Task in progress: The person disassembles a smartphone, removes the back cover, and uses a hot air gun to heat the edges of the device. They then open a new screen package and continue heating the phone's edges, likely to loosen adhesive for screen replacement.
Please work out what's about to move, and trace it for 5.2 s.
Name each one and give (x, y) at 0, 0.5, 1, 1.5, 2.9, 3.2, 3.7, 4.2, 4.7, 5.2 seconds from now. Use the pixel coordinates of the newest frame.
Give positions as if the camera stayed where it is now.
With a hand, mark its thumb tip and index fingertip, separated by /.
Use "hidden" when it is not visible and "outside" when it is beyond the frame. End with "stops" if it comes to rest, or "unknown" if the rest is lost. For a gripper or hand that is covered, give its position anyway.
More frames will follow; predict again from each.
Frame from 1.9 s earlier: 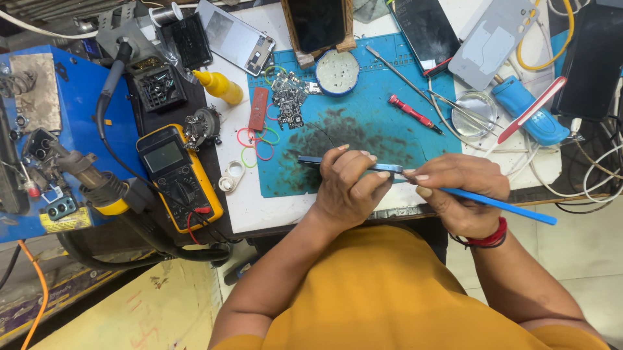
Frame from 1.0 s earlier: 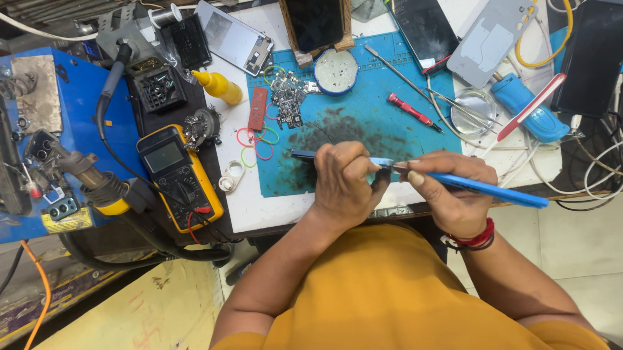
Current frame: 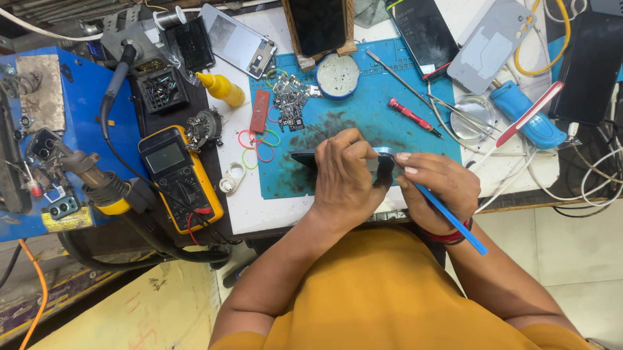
blue-edged smartphone frame: (342, 158) (340, 156) (340, 157) (341, 155) (341, 159) (344, 161) (351, 165) (371, 159) (356, 155) (350, 155)
blue utility knife: (439, 206) (445, 196) (462, 169) (464, 182) (455, 192) (454, 200) (463, 188) (480, 201) (448, 192) (436, 197)
left hand: (385, 164)/(369, 147) (381, 163)/(368, 147) (381, 159)/(370, 150) (380, 161)/(372, 155) (379, 169)/(370, 162) (384, 169)/(368, 164) (396, 175)/(363, 171) (395, 169)/(343, 154) (375, 166)/(356, 156) (383, 169)/(342, 156)
right hand: (397, 173)/(410, 169) (398, 168)/(407, 160) (412, 161)/(409, 152) (403, 168)/(411, 160) (400, 182)/(410, 171) (398, 187)/(408, 179) (405, 186)/(410, 178) (416, 184)/(423, 172) (383, 175)/(392, 165) (373, 177)/(381, 167)

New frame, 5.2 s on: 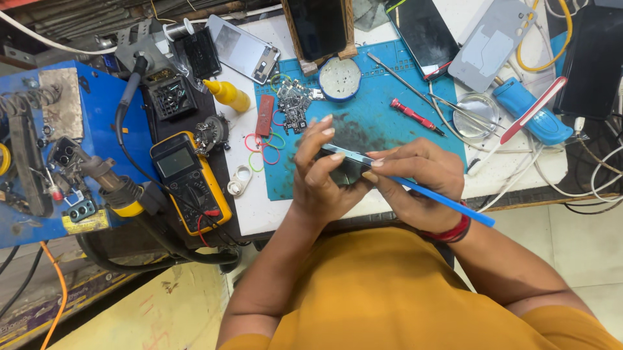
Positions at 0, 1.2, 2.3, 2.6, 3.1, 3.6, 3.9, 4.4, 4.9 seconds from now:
blue-edged smartphone frame: (347, 157) (354, 156) (355, 151) (353, 139) (335, 135) (327, 132) (326, 131) (323, 134) (325, 142)
gold-backed phone screen: (345, 171) (354, 174) (347, 166) (339, 153) (329, 148) (323, 150) (324, 148) (323, 149) (314, 153)
blue utility knife: (431, 195) (429, 192) (400, 172) (397, 165) (397, 182) (403, 173) (402, 168) (373, 182) (355, 184)
left hand: (380, 169)/(338, 157) (360, 173)/(346, 156) (371, 154)/(344, 149) (368, 150)/(341, 137) (333, 126)/(308, 123) (316, 130)/(293, 129) (318, 127)/(291, 128) (318, 135)/(293, 137) (318, 143)/(279, 134)
right hand: (369, 177)/(376, 167) (372, 176)/(381, 164) (370, 164)/(375, 164) (363, 164)/(365, 160) (357, 171)/(364, 163) (359, 167)/(365, 164) (359, 167)/(362, 164) (367, 164)/(367, 149) (353, 174)/(363, 166)

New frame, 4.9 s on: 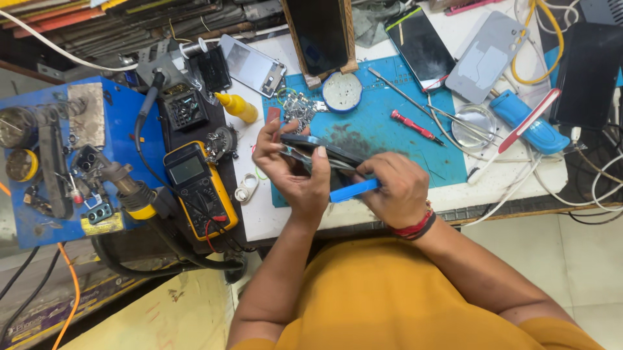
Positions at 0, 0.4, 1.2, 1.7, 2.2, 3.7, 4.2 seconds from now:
blue-edged smartphone frame: (326, 150) (324, 151) (336, 149) (353, 152) (360, 146) (370, 147) (368, 151)
gold-backed phone screen: (316, 160) (317, 163) (326, 163) stops
blue utility knife: (356, 190) (359, 194) (383, 190) (396, 210) (411, 209) (433, 210) (416, 208)
left hand: (320, 151)/(283, 142) (339, 160)/(289, 130) (317, 149)/(290, 120) (321, 165)/(318, 113) (308, 163)/(321, 124) (308, 161)/(322, 134) (310, 158)/(326, 130)
right hand: (354, 181)/(363, 172) (360, 175)/(365, 170) (365, 176)/(373, 152) (378, 181)/(381, 163) (384, 178)/(390, 163) (394, 187)/(401, 180) (387, 188)/(395, 175)

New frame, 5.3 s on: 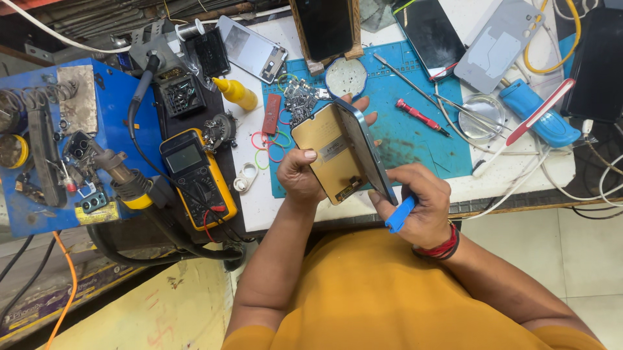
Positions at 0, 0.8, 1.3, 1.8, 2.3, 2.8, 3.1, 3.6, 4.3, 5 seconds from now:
blue-edged smartphone frame: (365, 151) (368, 153) (369, 152) (368, 150) (369, 150) (369, 150) (370, 151) (373, 145) (388, 130) (401, 125)
gold-backed phone screen: (330, 155) (335, 156) (336, 154) (334, 150) (335, 149) (336, 149) (337, 149) (341, 149) (344, 130) (348, 131)
blue utility knife: (402, 212) (404, 215) (405, 213) (404, 211) (404, 211) (404, 211) (404, 212) (403, 203) (402, 185) (437, 177)
left hand: (312, 155)/(347, 98) (314, 154)/(352, 96) (316, 154)/(353, 96) (316, 152)/(354, 96) (316, 152)/(354, 96) (317, 152)/(355, 96) (318, 151)/(355, 96) (321, 151)/(355, 98) (369, 147)/(369, 143) (369, 151)/(370, 144)
right hand: (376, 193)/(384, 172) (377, 194)/(388, 174) (378, 193)/(388, 173) (378, 192)/(387, 172) (378, 192)/(387, 172) (378, 192)/(388, 172) (378, 192)/(388, 172) (380, 181)/(393, 168) (391, 157)/(404, 161) (405, 154)/(408, 154)

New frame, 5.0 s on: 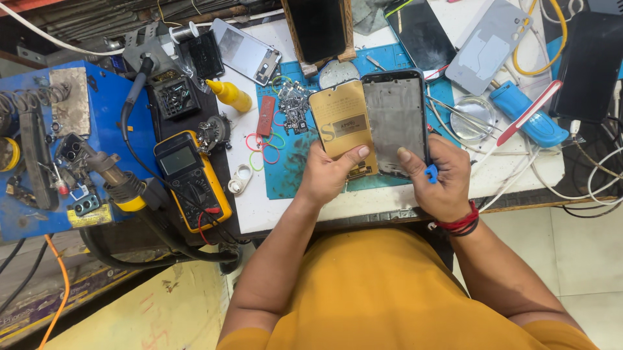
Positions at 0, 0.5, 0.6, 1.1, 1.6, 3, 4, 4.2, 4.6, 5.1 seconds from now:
blue-edged smartphone frame: (396, 123) (399, 122) (399, 123) (401, 146) (458, 133) (317, 168) (329, 154) (330, 154) stops
gold-backed phone screen: (344, 129) (344, 131) (343, 132) (360, 143) (314, 140) (430, 26) stops
blue utility knife: (431, 174) (451, 161) (450, 158) (405, 188) (475, 171) (370, 139) stops
left hand: (365, 150)/(366, 143) (364, 153)/(365, 141) (365, 154)/(368, 143) (378, 135)/(371, 129) (301, 108)/(308, 109) (284, 171)/(331, 145) (290, 140)/(347, 127) stops
right hand: (400, 152)/(403, 152) (408, 150)/(404, 145) (409, 149)/(402, 143) (387, 147)/(411, 154) (462, 121)/(473, 144) (380, 152)/(390, 131) (356, 179)/(360, 165) (361, 178)/(367, 166) (370, 183)/(374, 171) (478, 119)/(479, 103)

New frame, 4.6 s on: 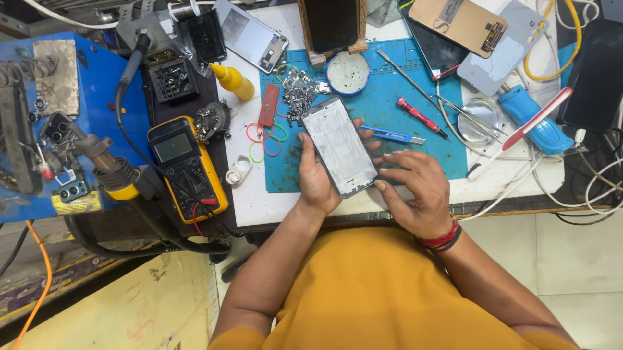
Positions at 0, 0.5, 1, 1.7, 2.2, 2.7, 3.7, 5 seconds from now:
blue-edged smartphone frame: (340, 148) (341, 146) (341, 145) (341, 146) (336, 144) (324, 141) (330, 138) (343, 138)
light blue electric rotary tool: (533, 120) (533, 120) (554, 103) (588, 65) (405, 205) (393, 212) (384, 208) (379, 221)
red and white toothbrush: (529, 126) (529, 126) (525, 141) (541, 160) stops
left hand: (297, 132)/(356, 118) (298, 131)/(358, 116) (299, 130)/(358, 117) (299, 130)/(358, 116) (294, 131)/(353, 112) (282, 141)/(331, 106) (290, 145)/(334, 103) (322, 160)/(337, 109)
right hand: (379, 181)/(385, 169) (491, 121)/(494, 104) (530, 121)/(550, 92) (609, 51)/(596, 39) (391, 206)/(394, 176) (374, 223)/(383, 198) (369, 217)/(375, 192) (371, 225)/(367, 201)

